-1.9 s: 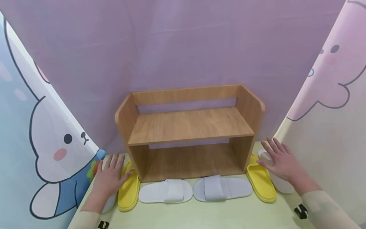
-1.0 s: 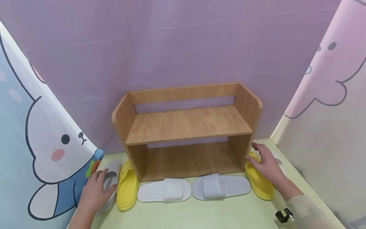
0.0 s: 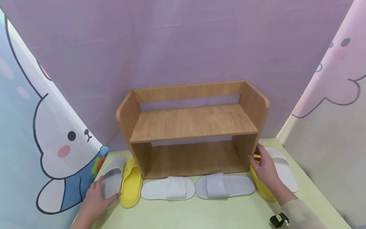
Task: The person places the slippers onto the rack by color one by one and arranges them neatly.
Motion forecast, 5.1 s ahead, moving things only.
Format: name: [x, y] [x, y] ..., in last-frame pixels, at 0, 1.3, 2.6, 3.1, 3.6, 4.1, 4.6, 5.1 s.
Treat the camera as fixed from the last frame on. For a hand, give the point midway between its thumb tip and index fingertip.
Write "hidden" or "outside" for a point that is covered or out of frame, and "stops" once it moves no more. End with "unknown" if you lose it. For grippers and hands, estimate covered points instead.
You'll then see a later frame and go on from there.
light gray slide slipper: [113, 182] [113, 180] [110, 164] [106, 155] [105, 147] [104, 141] [99, 131] [98, 125]
left hand: [109, 186] [109, 194] [100, 180] [98, 173] [96, 166] [95, 161] [90, 152] [88, 146]

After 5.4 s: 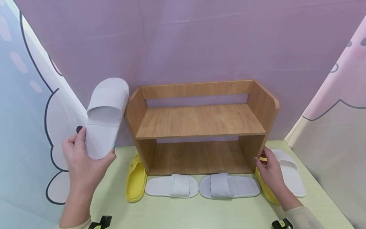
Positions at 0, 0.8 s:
light gray slide slipper: [106, 118] [134, 114]
left hand: [98, 139] [123, 134]

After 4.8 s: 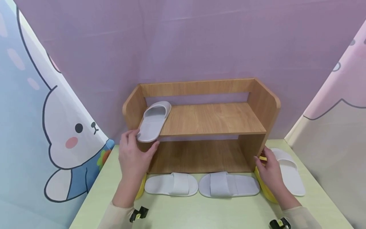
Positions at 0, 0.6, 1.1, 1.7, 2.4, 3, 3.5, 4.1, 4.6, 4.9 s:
left hand: [147, 137] [139, 143] [137, 147] [137, 147] [141, 150] [141, 152] stops
right hand: [256, 151] [256, 151] [256, 151] [255, 151] [256, 151] [255, 151] [260, 154] [238, 171] [234, 181] [234, 184]

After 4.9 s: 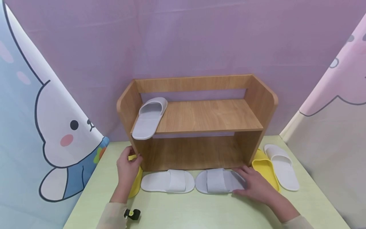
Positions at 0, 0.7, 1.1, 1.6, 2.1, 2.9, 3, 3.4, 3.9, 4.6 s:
light gray slide slipper: [225, 181] [225, 181] [225, 181] [224, 183] [224, 182] [223, 170] [221, 169] [214, 161] [206, 148] hidden
right hand: [230, 181] [230, 182] [231, 183] [232, 186] [236, 184] [237, 174] [236, 172] [231, 166] [225, 153] unknown

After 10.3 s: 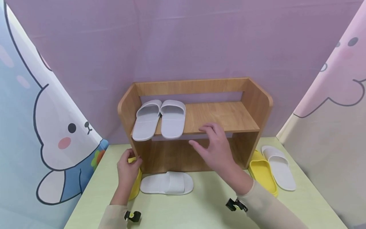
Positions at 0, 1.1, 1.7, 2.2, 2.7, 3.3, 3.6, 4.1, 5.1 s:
yellow clog slipper: [262, 174] [262, 174] [262, 174] [262, 174] [262, 174] [259, 172] [259, 172] [260, 168] [269, 150]
right hand: [193, 137] [223, 148] [246, 159] [260, 167] [262, 174] [262, 177] [262, 178] [262, 177] [269, 162]

